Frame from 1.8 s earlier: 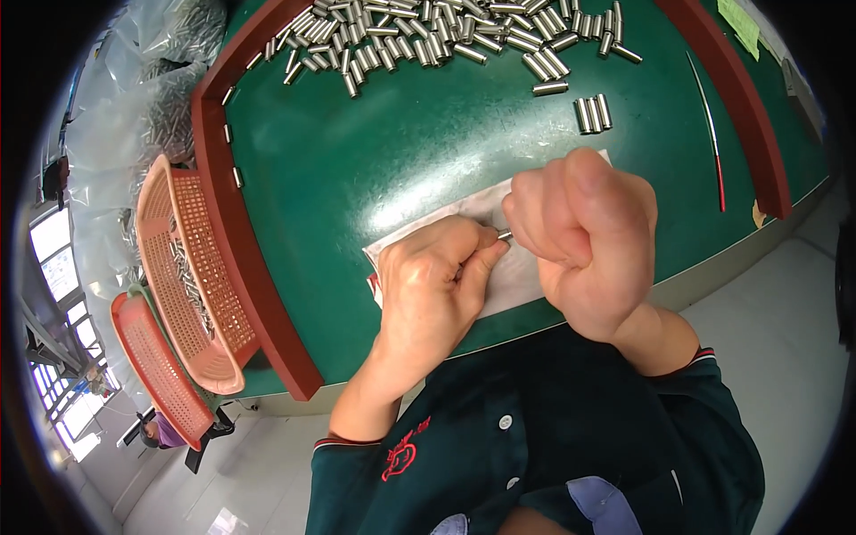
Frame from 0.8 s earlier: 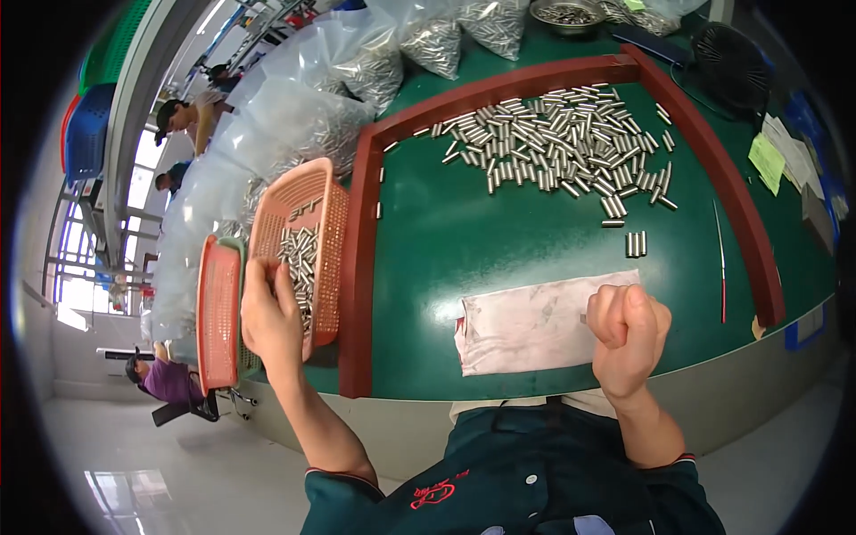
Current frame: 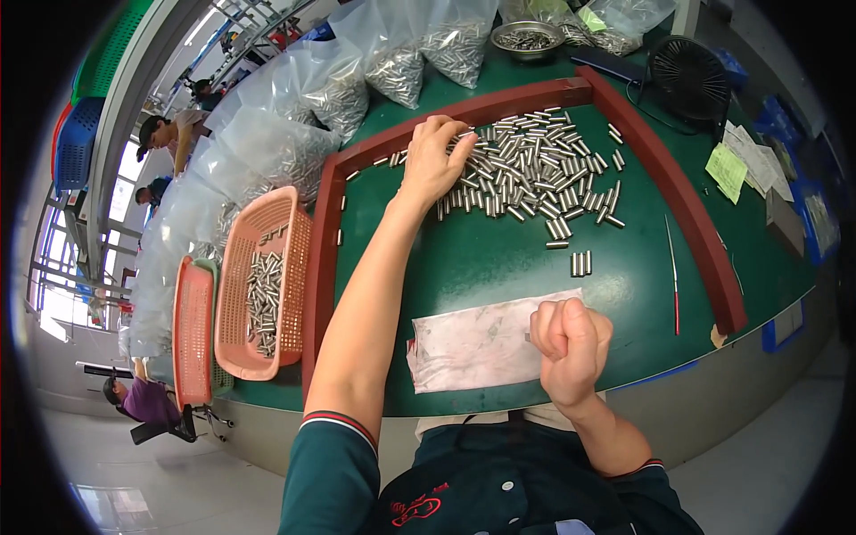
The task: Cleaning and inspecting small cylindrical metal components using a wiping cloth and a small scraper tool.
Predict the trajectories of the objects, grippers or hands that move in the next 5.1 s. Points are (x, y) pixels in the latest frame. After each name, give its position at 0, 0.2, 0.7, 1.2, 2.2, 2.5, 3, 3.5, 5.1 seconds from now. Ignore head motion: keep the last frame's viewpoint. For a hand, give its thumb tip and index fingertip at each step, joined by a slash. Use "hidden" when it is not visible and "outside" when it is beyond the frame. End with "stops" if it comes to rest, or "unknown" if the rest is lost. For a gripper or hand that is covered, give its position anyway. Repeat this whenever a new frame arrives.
pile of metal cylinders: (519, 163) (522, 165) (523, 177) (530, 195) (535, 221) (515, 221) (507, 243) stops
left hand: (470, 141)/(461, 128) (491, 159)/(476, 135) (502, 221)/(492, 177) (517, 206)/(513, 173) (542, 262)/(547, 213) (520, 307)/(532, 259) (434, 317)/(431, 312) (456, 306)/(448, 296) unknown
right hand: (567, 303)/(562, 352) (570, 304)/(565, 354) (563, 299)/(556, 348) (567, 294)/(559, 350) (577, 289)/(567, 341) (587, 284)/(574, 339) (593, 280)/(585, 337) (593, 281)/(589, 337) unknown

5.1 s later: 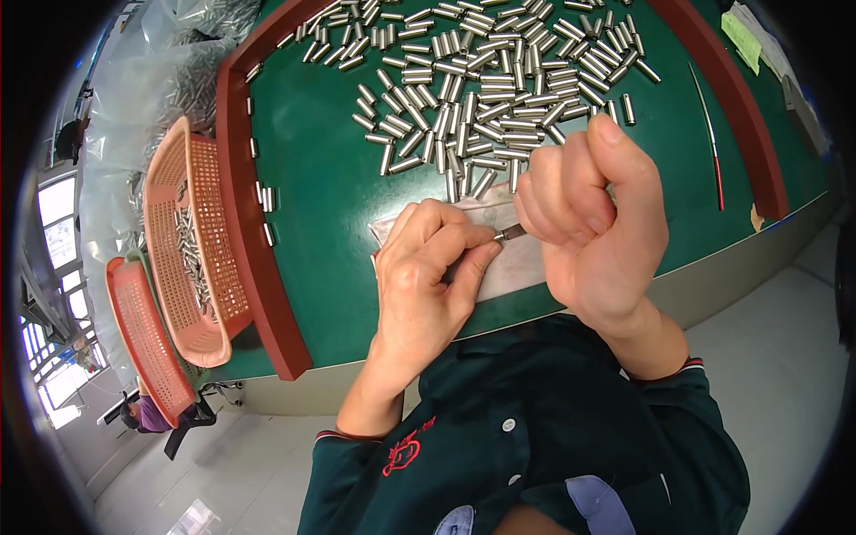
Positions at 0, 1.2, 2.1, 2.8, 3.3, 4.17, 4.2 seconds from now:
small metal scraper tool: hidden (483, 224) (544, 232) (546, 232) hidden hidden hidden

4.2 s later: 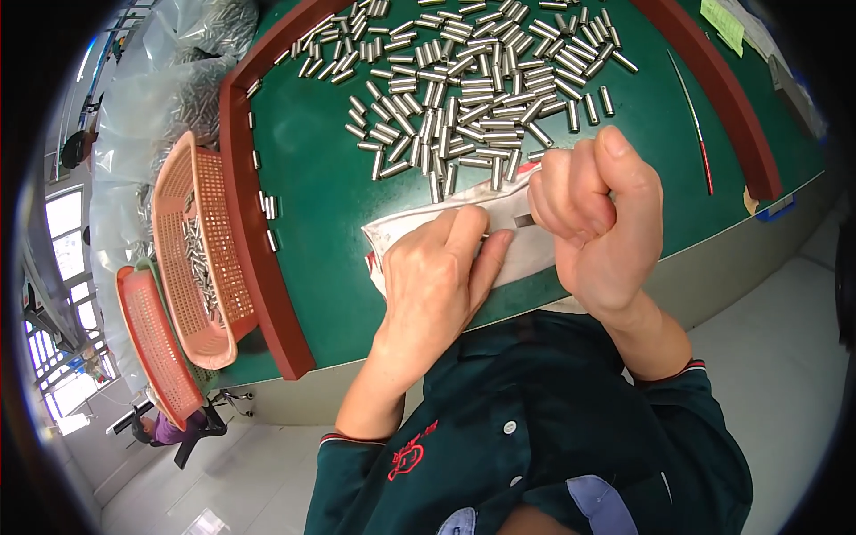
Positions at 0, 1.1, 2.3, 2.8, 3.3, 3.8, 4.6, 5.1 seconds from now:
small metal cylinder: (484, 235) hidden (474, 237) (407, 233) hidden hidden hidden hidden

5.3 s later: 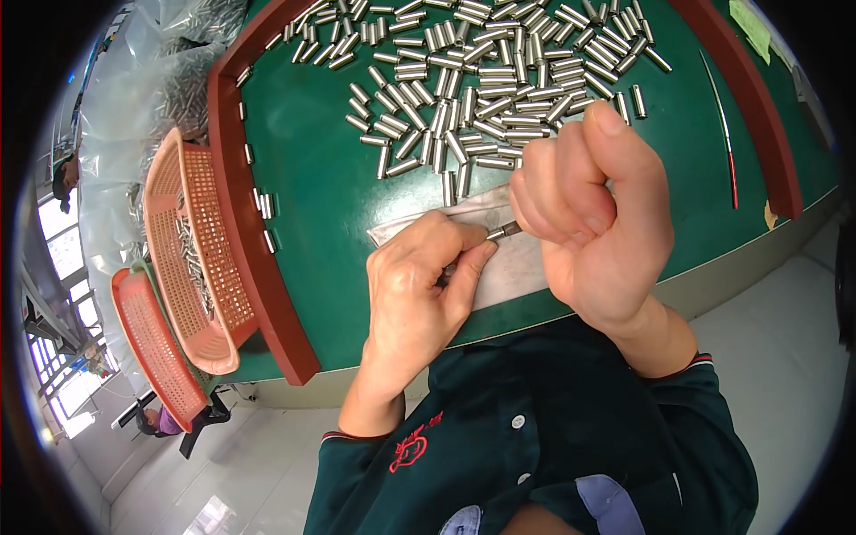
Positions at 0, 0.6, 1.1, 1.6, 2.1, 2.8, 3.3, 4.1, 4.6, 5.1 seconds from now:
small metal scraper tool: (512, 227) (514, 231) (515, 234) (517, 237) (522, 235) (520, 240) (518, 244) (503, 235) (517, 242) (513, 241)
small metal cylinder: (495, 234) (500, 240) (393, 261) hidden hidden hidden hidden hidden hidden hidden
small metal cylinder: (448, 189) (448, 189) (448, 189) (447, 178) (494, 249) (494, 247) (500, 247) stops
left hand: (479, 249)/(471, 246) (483, 256)/(475, 258) (379, 270)/(383, 250) (439, 193)/(418, 199) (481, 259)/(467, 256) (481, 260)/(471, 259) (482, 262)/(472, 262) (487, 265)/(478, 269) stops
right hand: (601, 103)/(604, 216) (556, 160)/(529, 253) (593, 113)/(598, 213) (595, 116)/(598, 210) (600, 116)/(602, 216) unknown

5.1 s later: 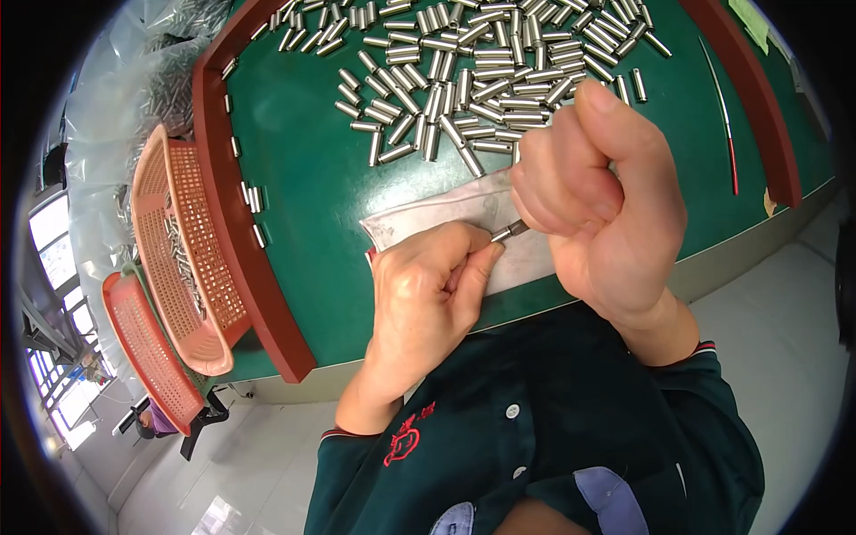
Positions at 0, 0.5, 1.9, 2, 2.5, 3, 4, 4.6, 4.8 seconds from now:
small metal scraper tool: (518, 227) (501, 224) (532, 235) (533, 233) (536, 233) (538, 231) (514, 224) (529, 226) (534, 226)
small metal cylinder: (500, 235) (501, 237) (413, 230) hidden hidden hidden hidden hidden hidden
left hand: (482, 248)/(476, 254) (484, 252)/(478, 259) (372, 200)/(414, 207) (359, 196)/(408, 234) (454, 142)/(415, 152) (473, 239)/(456, 237) (477, 242)/(467, 239) (478, 246)/(468, 249) (486, 242)/(472, 245)
right hand: (597, 80)/(613, 205) (575, 89)/(591, 216) (600, 102)/(609, 204) (598, 100)/(607, 201) (602, 106)/(613, 206) (604, 100)/(616, 203) (581, 82)/(597, 202) (547, 117)/(567, 226) (508, 141)/(550, 247)

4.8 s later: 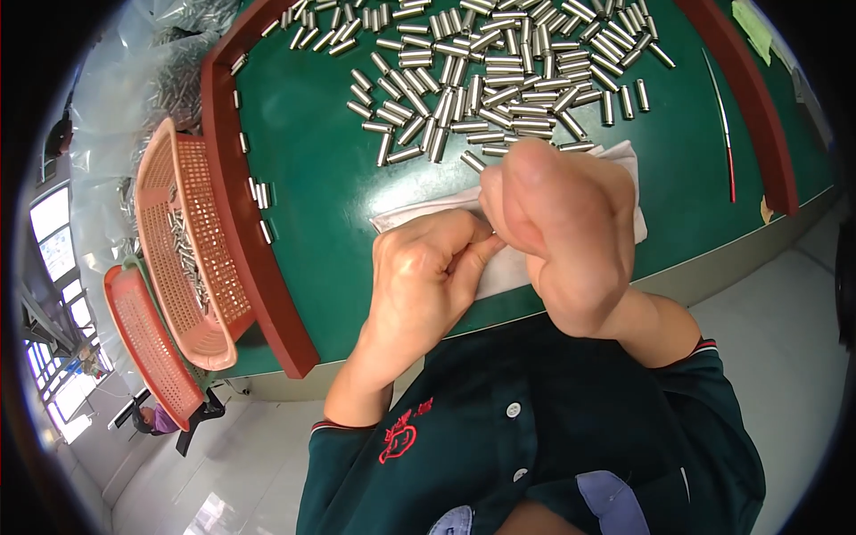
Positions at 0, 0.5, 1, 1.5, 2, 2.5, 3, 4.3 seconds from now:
small metal scraper tool: (543, 230) (554, 231) (567, 224) (539, 222) (534, 221) (517, 210) (539, 221) (550, 228)
small metal cylinder: (473, 162) (473, 162) (477, 178) (502, 223) (503, 224) (503, 229) (503, 224) hidden
left hand: (492, 244)/(480, 246) (401, 212)/(419, 220) (464, 193)/(452, 185) (486, 234)/(474, 234) (485, 236)/(475, 235) (488, 242)/(478, 245) (489, 235)/(477, 237) (433, 158)/(427, 140)
right hand: (524, 150)/(558, 249) (656, 132)/(647, 226) (668, 128)/(655, 220) (625, 112)/(621, 209) (627, 100)/(627, 204) (605, 122)/(605, 228) (641, 116)/(636, 215) (639, 130)/(638, 216)

